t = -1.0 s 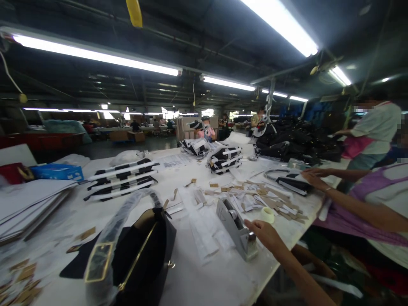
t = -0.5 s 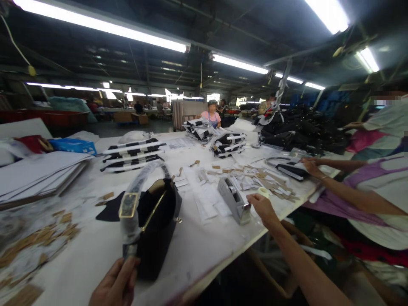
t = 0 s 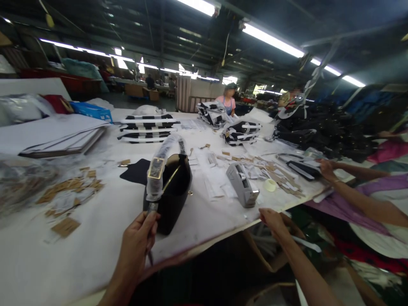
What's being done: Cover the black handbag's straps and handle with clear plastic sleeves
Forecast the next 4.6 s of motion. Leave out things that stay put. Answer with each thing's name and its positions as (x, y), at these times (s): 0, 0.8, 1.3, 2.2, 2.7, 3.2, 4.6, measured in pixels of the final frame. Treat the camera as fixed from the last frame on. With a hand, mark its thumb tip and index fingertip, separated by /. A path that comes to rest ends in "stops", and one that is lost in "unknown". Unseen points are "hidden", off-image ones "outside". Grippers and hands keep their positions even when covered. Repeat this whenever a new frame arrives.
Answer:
black handbag: (168, 192) (153, 197) (149, 197) (153, 195) (147, 198) (150, 195) (153, 194)
left hand: (157, 211)/(157, 216) (151, 219)/(152, 234) (141, 218)/(152, 227) (148, 220)/(159, 230) (144, 218)/(158, 227) (152, 223)/(158, 223) (152, 226)/(159, 234)
right hand: (259, 209)/(263, 218) (148, 215)/(163, 220) (150, 221)/(160, 222) (153, 218)/(165, 219) (155, 218)/(152, 222) (151, 220)/(150, 205) (143, 215)/(155, 226)

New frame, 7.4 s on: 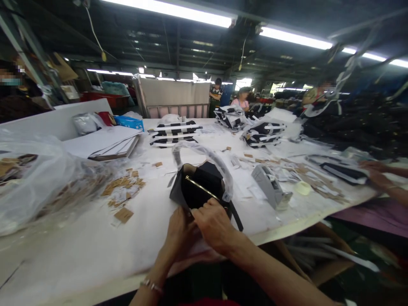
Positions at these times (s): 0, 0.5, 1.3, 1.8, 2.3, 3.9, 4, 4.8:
black handbag: (200, 192) (209, 189) (201, 192) (200, 193) hidden (203, 192) (199, 191) (195, 189)
right hand: (200, 216)/(198, 217) (195, 200)/(191, 199) (263, 225)/(259, 222) (254, 182)/(252, 182) (253, 179)/(250, 181) (210, 178)/(210, 178) (198, 182)/(198, 182) (260, 201)/(259, 201)

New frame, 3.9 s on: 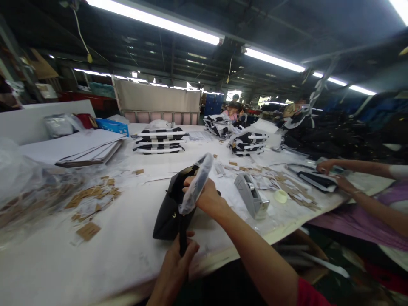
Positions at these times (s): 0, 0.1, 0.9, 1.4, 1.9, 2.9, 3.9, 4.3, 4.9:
black handbag: (177, 204) (173, 202) (169, 200) (168, 202) (165, 204) stops
small clear plastic sleeve: hidden hidden hidden (229, 209) (167, 248) (155, 264) (149, 288) (143, 295) (138, 302)
left hand: (192, 240)/(192, 235) (178, 228)/(184, 229) (165, 220)/(173, 221) (165, 228)/(169, 226) (170, 243)/(171, 231) (156, 259)/(157, 252) (156, 257)/(154, 265) (148, 263)/(149, 271) (135, 290)/(140, 292)
right hand: (186, 188)/(186, 188) (173, 193)/(173, 193) (239, 210)/(238, 210) (229, 213)/(228, 218) (171, 239)/(177, 241) (152, 241)/(161, 244) (151, 248)/(164, 246) (156, 249)/(165, 247) (150, 243)/(158, 241)

